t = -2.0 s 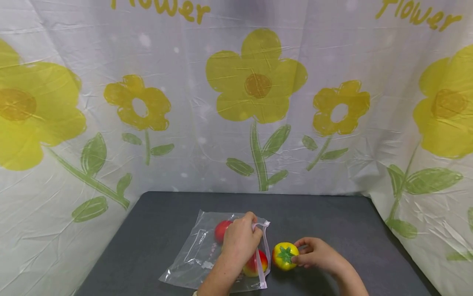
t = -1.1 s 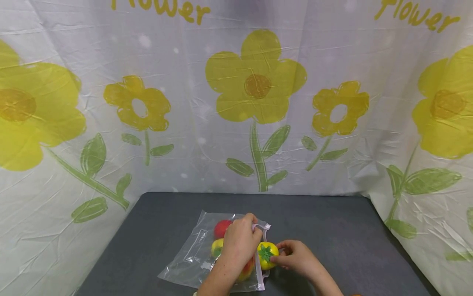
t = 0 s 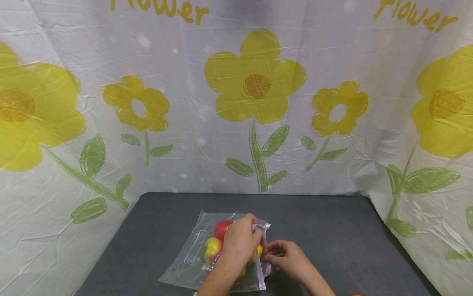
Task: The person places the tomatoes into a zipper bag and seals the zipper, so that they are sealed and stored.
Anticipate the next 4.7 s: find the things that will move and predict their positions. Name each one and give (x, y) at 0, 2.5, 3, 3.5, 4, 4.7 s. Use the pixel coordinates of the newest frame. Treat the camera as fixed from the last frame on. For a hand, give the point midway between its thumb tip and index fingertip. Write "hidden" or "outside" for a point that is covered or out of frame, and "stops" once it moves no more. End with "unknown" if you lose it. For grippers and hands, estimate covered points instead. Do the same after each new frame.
yellow tomato with green stem: hidden hidden (301, 270) (276, 262) (262, 259) (247, 263)

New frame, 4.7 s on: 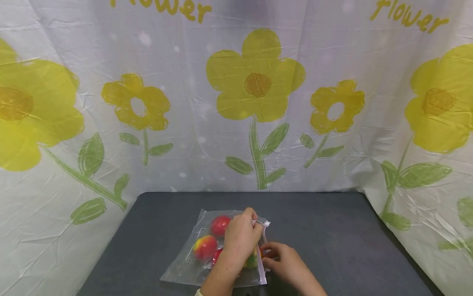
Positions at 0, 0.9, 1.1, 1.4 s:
clear zipper bag: (213, 251) (214, 252) (237, 253) hidden
red and yellow tomato: (220, 258) (228, 257) (231, 256) hidden
right hand: (257, 254) (261, 284) (264, 286) unknown

